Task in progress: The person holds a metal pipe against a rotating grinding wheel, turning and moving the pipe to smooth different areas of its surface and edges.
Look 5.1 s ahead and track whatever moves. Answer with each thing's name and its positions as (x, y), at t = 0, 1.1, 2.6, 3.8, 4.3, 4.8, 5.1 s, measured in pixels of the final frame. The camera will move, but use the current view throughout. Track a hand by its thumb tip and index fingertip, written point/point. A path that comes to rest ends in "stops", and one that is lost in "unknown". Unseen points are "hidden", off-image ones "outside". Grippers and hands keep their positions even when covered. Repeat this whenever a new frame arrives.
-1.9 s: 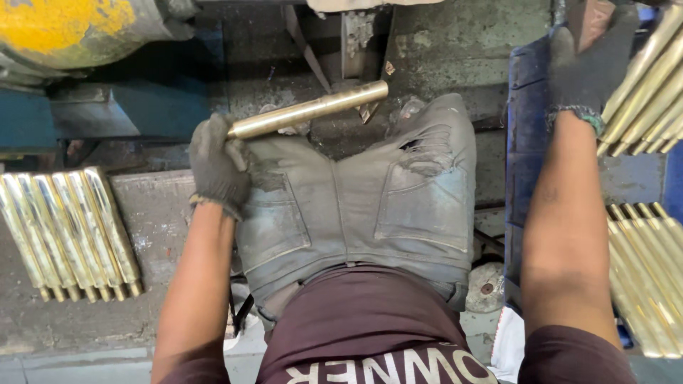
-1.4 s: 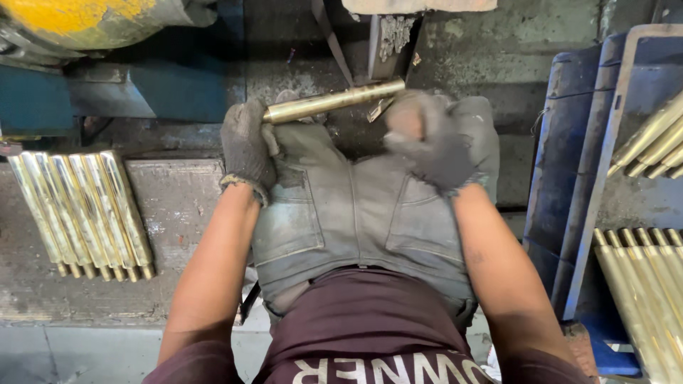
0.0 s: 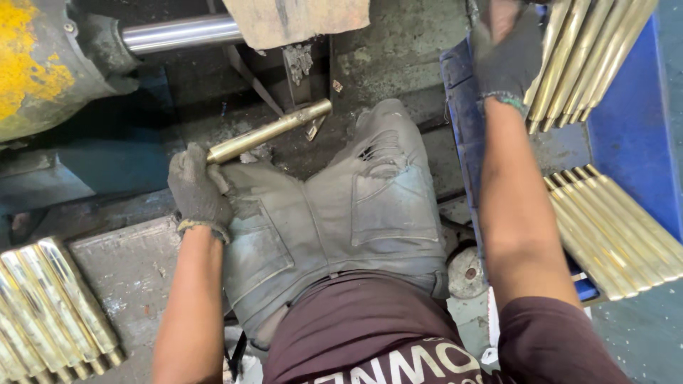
brass pipe handle with side post: (269, 131) (239, 164) (259, 149) (262, 154) (274, 154) (281, 142) (278, 161)
reddish-brown polishing compound bar: (502, 17) (486, 55) stops
left hand: (195, 145)/(203, 154) (154, 202)/(163, 212) (202, 156)/(201, 166) (207, 186)/(195, 177) (246, 189)/(232, 180) (261, 141)/(249, 139) (258, 192)/(254, 186)
right hand: (476, 30)/(526, 10) (286, 139)/(284, 142) (289, 139)/(294, 126) (299, 146)/(304, 129) (297, 132)/(308, 121) (308, 133)/(316, 130) (313, 139)/(320, 124)

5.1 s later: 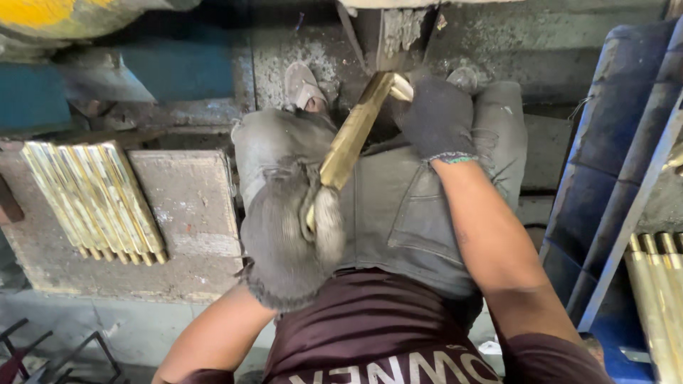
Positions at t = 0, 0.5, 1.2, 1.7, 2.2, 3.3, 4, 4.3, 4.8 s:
brass pipe handle with side post: (353, 133) (354, 124) (372, 100) (381, 233) (350, 262) (368, 297) (319, 151) (319, 109) (328, 108)
left hand: (327, 191)/(323, 177) (341, 145)/(330, 138) (361, 127)/(349, 126) (351, 351)/(332, 342) outside outside (195, 175)/(203, 160) (209, 99)/(218, 98) (236, 102)/(243, 103)
right hand: (396, 106)/(411, 89) (400, 99)/(409, 90) (418, 81)/(425, 71) (422, 109)/(444, 101) (363, 116)/(374, 109) (337, 109)/(369, 126) (385, 151)/(391, 127) (376, 119)/(379, 101) (387, 117)/(380, 114)

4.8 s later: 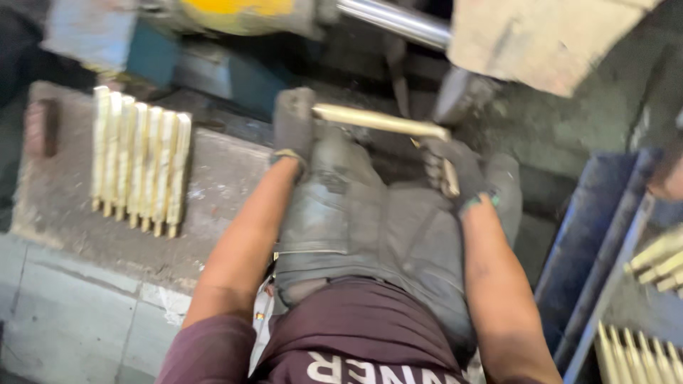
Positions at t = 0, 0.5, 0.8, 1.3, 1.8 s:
brass pipe handle with side post: (381, 122) (476, 122) (505, 132) (489, 185) (472, 241)
left hand: (306, 93)/(308, 97) (359, 166)/(358, 137) (398, 140)/(412, 152) (427, 232)/(438, 208) (368, 152)/(370, 112)
right hand: (429, 140)/(421, 138) (460, 121)/(476, 124) (468, 117)/(484, 116) (466, 140)/(461, 135) (482, 250)/(447, 227)

